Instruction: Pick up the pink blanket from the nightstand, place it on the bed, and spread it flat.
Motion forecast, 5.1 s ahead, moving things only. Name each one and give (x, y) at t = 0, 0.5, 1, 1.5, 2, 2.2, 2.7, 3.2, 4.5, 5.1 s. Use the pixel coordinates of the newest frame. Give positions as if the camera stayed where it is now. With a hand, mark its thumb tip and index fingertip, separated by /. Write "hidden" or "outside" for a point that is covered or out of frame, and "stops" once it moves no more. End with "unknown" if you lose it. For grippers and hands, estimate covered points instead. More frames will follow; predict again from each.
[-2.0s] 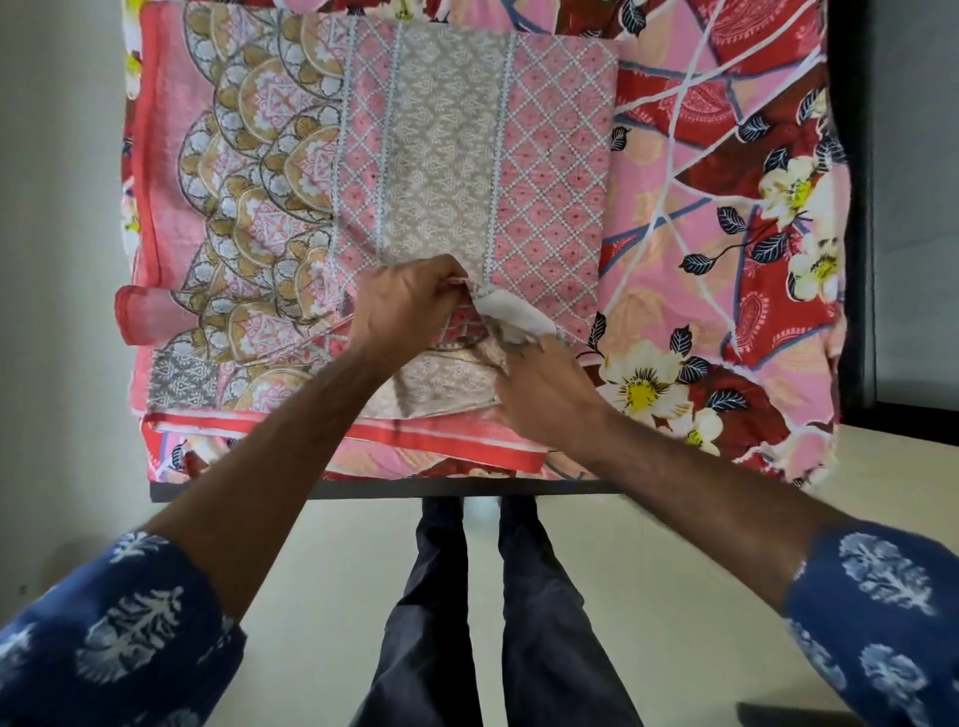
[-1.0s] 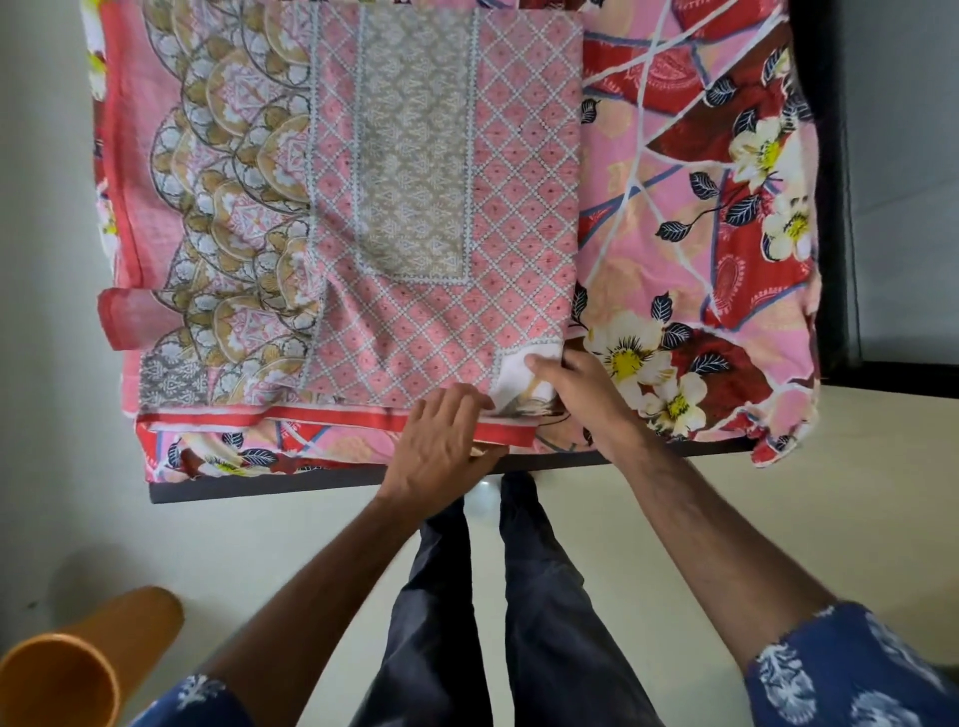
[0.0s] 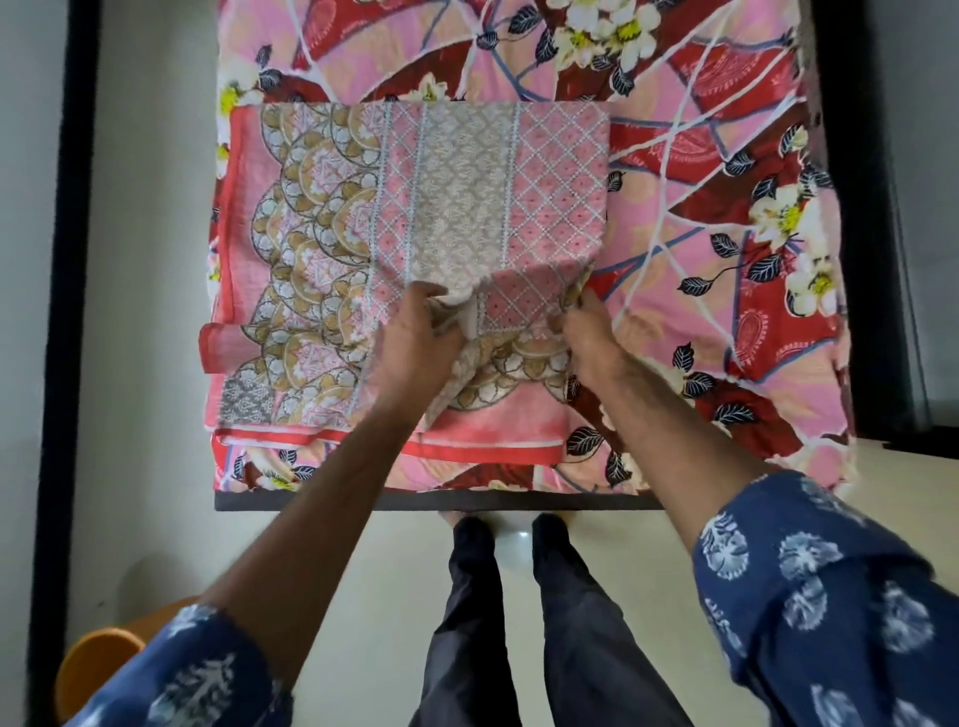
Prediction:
pink patterned blanket: (408, 270) (420, 407) outside outside (538, 438) (527, 383) (489, 356) (335, 360) (415, 375) (446, 360)
left hand: (452, 322)/(441, 290) (463, 394)/(447, 284) outside outside (189, 371)/(87, 325) (365, 435)/(360, 389) (307, 436)/(296, 413) (231, 354)/(208, 329) (228, 288)/(224, 267) (223, 262)/(194, 219)
right hand: (556, 323)/(557, 289) (474, 365)/(454, 341) unknown

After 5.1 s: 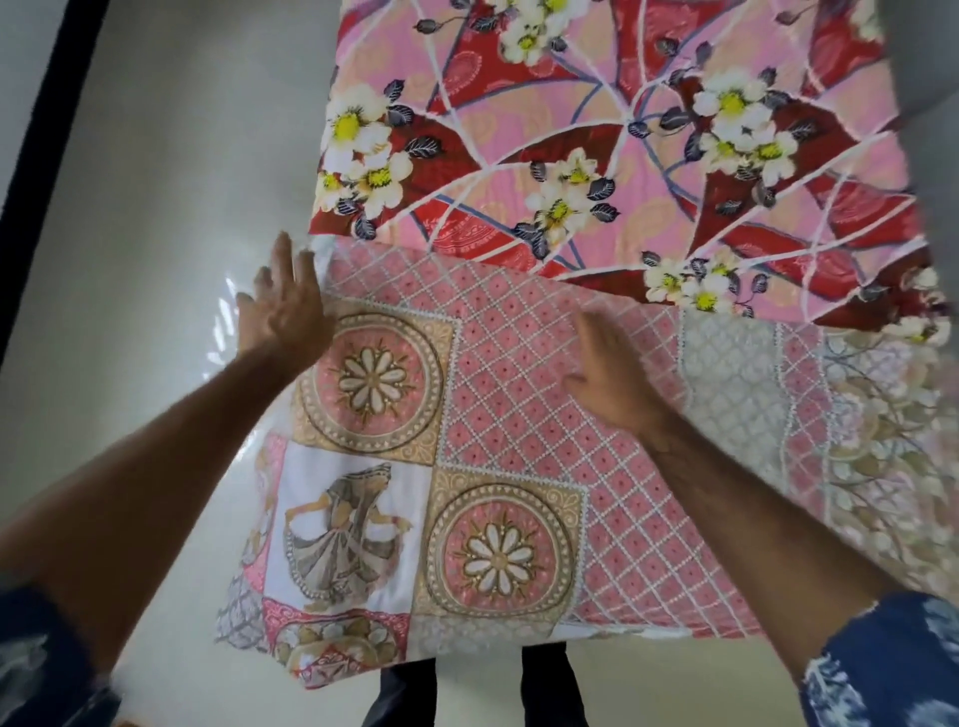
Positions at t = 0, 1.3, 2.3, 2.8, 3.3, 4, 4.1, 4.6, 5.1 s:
pink patterned blanket: (592, 457) (649, 450) (677, 458) (651, 533) (591, 509) (460, 468) (446, 471) (437, 513) (527, 573)
left hand: (334, 312)/(306, 256) (598, 416)/(598, 311) (716, 569)/(713, 476) (425, 716)/(408, 661) (258, 687)/(241, 653) (206, 649)/(179, 643) (195, 659)/(169, 664) (196, 652)/(185, 621) outside/(116, 660)
right hand: (557, 377)/(567, 308) (903, 355)/(914, 336) (881, 626)/(937, 615) outside/(590, 709) (390, 691)/(373, 632) (334, 627)/(347, 526) (304, 627)/(338, 533) (249, 680)/(261, 623) outside/(505, 717)

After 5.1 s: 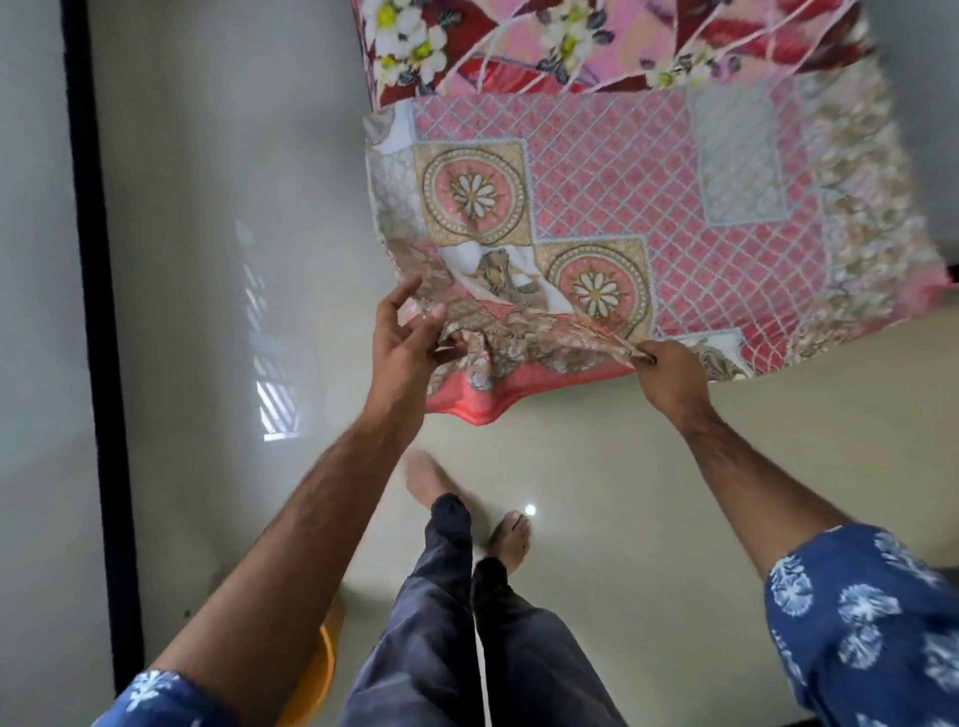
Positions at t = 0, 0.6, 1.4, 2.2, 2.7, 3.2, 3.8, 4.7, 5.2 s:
pink patterned blanket: (629, 232) (638, 233) (677, 214) (812, 262) outside hidden outside outside (831, 122)
left hand: (440, 312)/(422, 285) (638, 369)/(632, 383) (664, 305)/(663, 301) (872, 399)/(810, 403) unknown
right hand: (636, 360)/(630, 358) (667, 359)/(650, 342) (853, 299)/(823, 308) outside unknown

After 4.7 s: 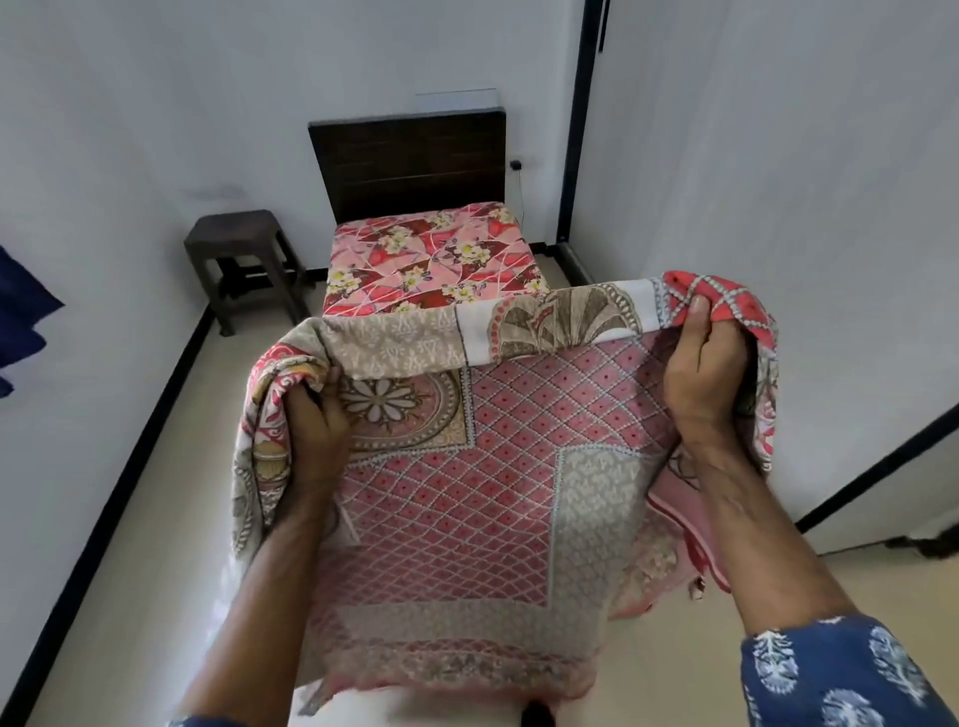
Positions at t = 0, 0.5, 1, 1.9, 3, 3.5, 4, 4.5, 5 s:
pink patterned blanket: (494, 495) (491, 465) (474, 479) (485, 491) (485, 491) (485, 491) (485, 491) (446, 489) (434, 479)
left hand: (334, 369)/(309, 365) (373, 336)/(357, 346) (401, 340)/(393, 332) (297, 436)/(303, 401) (214, 400)/(237, 379) (269, 409)/(302, 393) (324, 418)/(348, 418) (345, 406)/(355, 419) (329, 408)/(331, 420)
right hand: (705, 301)/(684, 315) (636, 281)/(626, 302) (528, 331)/(525, 313) (387, 405)/(400, 382) (274, 417)/(301, 403) (307, 447)/(337, 436) (322, 466)/(351, 460) (331, 462)/(355, 460) (323, 505)/(341, 501)

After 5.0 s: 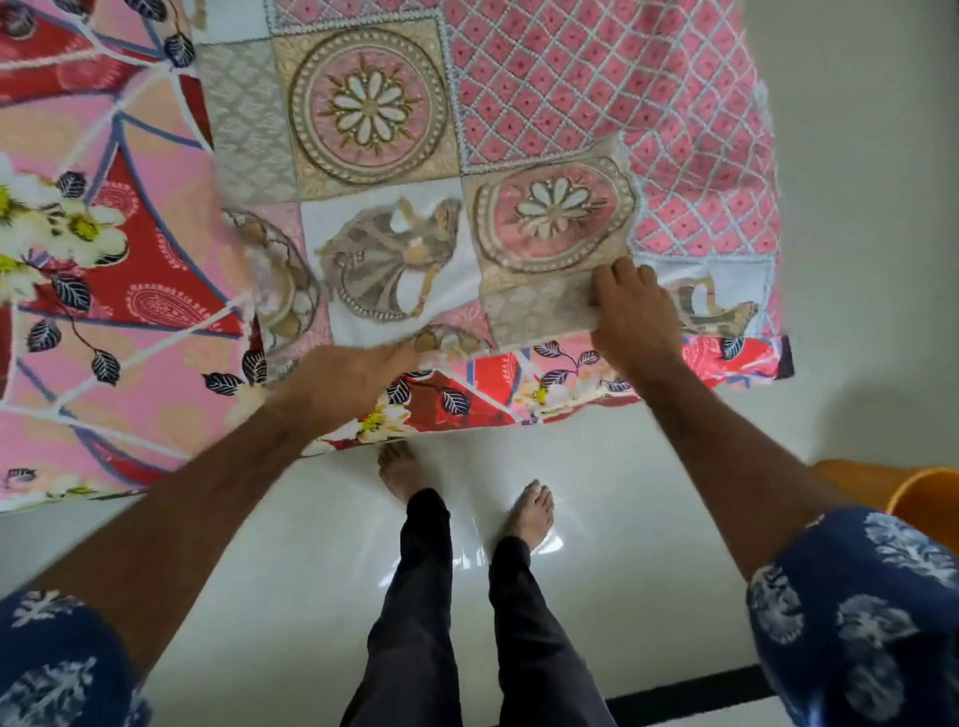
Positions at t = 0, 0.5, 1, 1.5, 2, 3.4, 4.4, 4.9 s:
pink patterned blanket: (517, 135) (526, 169) (506, 175) (522, 183) (516, 163) (496, 134) stops
left hand: (361, 373)/(403, 355) (386, 530)/(452, 490) (444, 507)/(451, 489) (571, 400)/(610, 314) (564, 418)/(609, 328) (791, 289)/(790, 233) outside outside
right hand: (618, 320)/(606, 287) (712, 451)/(695, 448) (682, 484)/(659, 484) (774, 360)/(767, 369) (776, 412)/(752, 414) (885, 254)/(856, 235) outside outside

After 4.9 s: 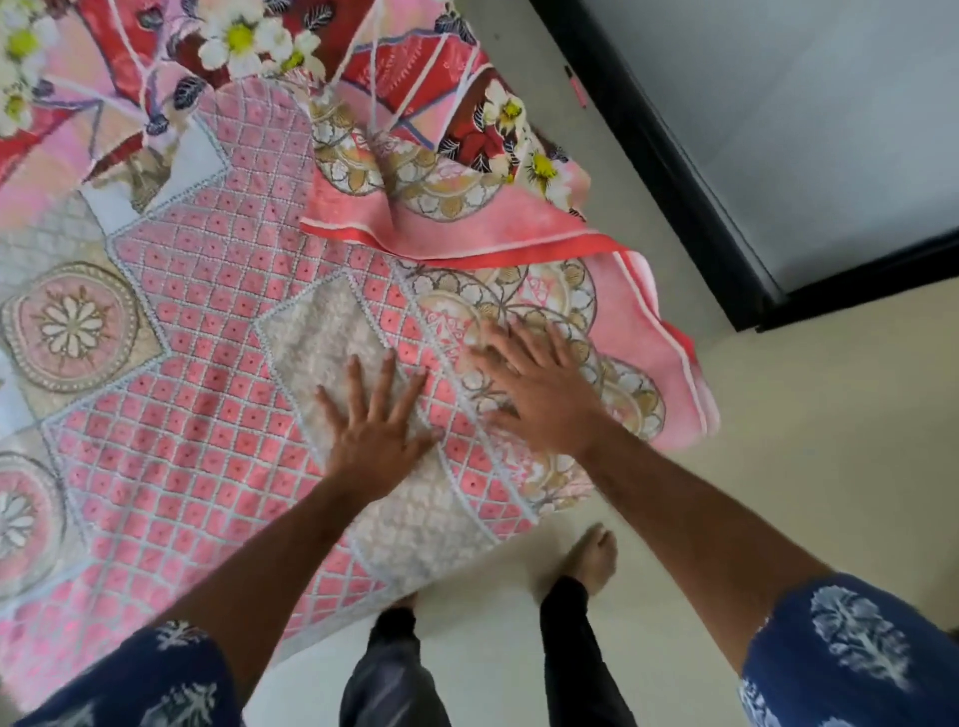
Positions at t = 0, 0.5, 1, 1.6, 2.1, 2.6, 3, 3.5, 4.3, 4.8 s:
pink patterned blanket: (285, 382) (285, 382) (285, 382) (318, 365) (344, 352) (330, 319) (327, 303) (330, 295) (348, 289) (344, 316)
left hand: (436, 429)/(419, 370) (440, 417)/(417, 361) (431, 408)/(412, 362) (407, 366)/(364, 352) (412, 179)/(371, 167) (423, 121)/(370, 109) (424, 117)/(374, 110) (599, 229)/(549, 165) (656, 164)/(668, 157) (480, 104)/(462, 64)
right hand: (476, 418)/(474, 348) (495, 384)/(469, 319) (480, 367)/(423, 318) unknown

